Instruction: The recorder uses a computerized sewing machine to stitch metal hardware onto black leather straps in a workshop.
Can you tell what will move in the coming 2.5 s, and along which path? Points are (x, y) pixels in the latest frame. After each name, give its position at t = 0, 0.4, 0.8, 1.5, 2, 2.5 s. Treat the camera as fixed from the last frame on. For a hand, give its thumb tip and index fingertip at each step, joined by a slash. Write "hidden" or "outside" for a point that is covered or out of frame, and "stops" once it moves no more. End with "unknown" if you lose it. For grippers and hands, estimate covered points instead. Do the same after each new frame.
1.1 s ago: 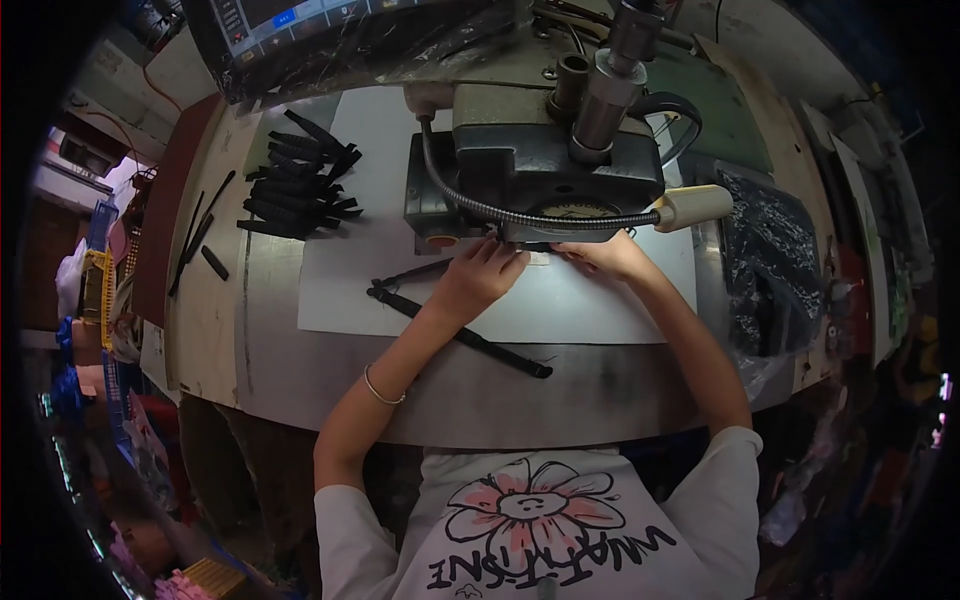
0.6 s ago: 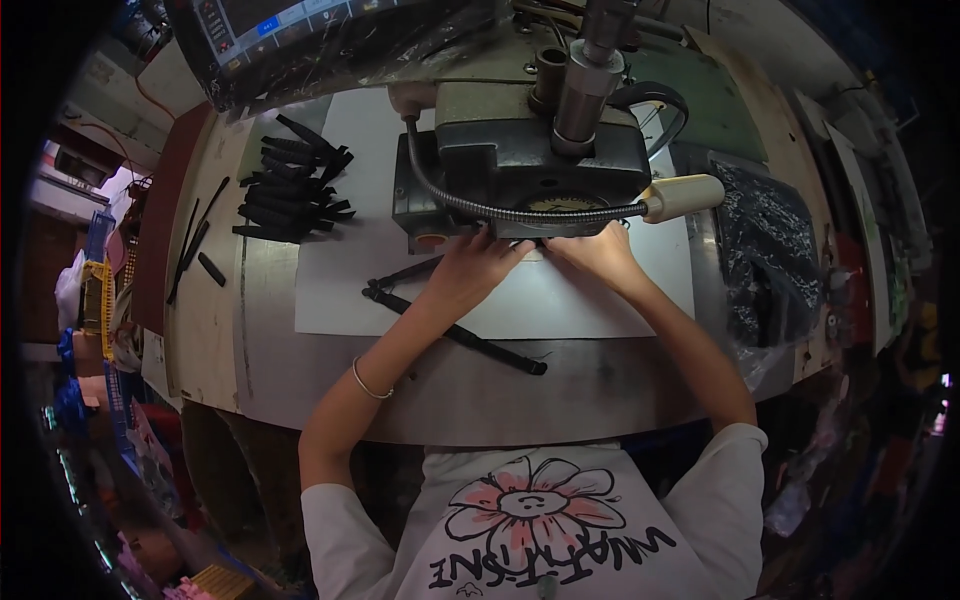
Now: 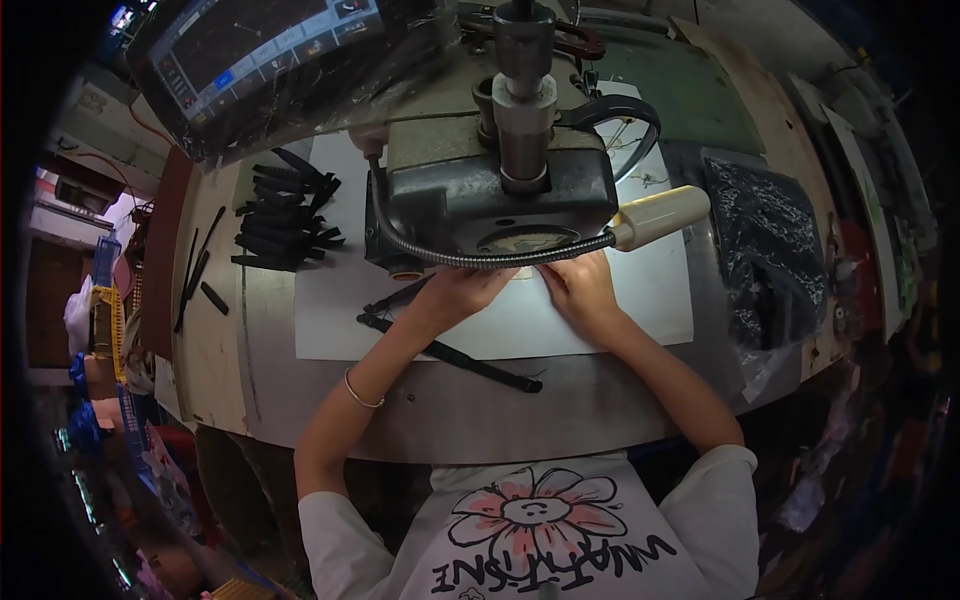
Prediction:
black leather strap: (425, 283) (428, 282) hidden hidden (491, 278) (473, 324)
left hand: (497, 274)/(517, 258) (493, 289)/(507, 261) (481, 298)/(502, 263) (484, 299)/(502, 266) (511, 279)/(505, 269) (454, 333)/(441, 313)
right hand: (540, 266)/(540, 256) (541, 269)/(542, 257) (549, 266)/(550, 261) (544, 264)/(549, 253) (549, 257)/(550, 255) (551, 338)/(549, 332)

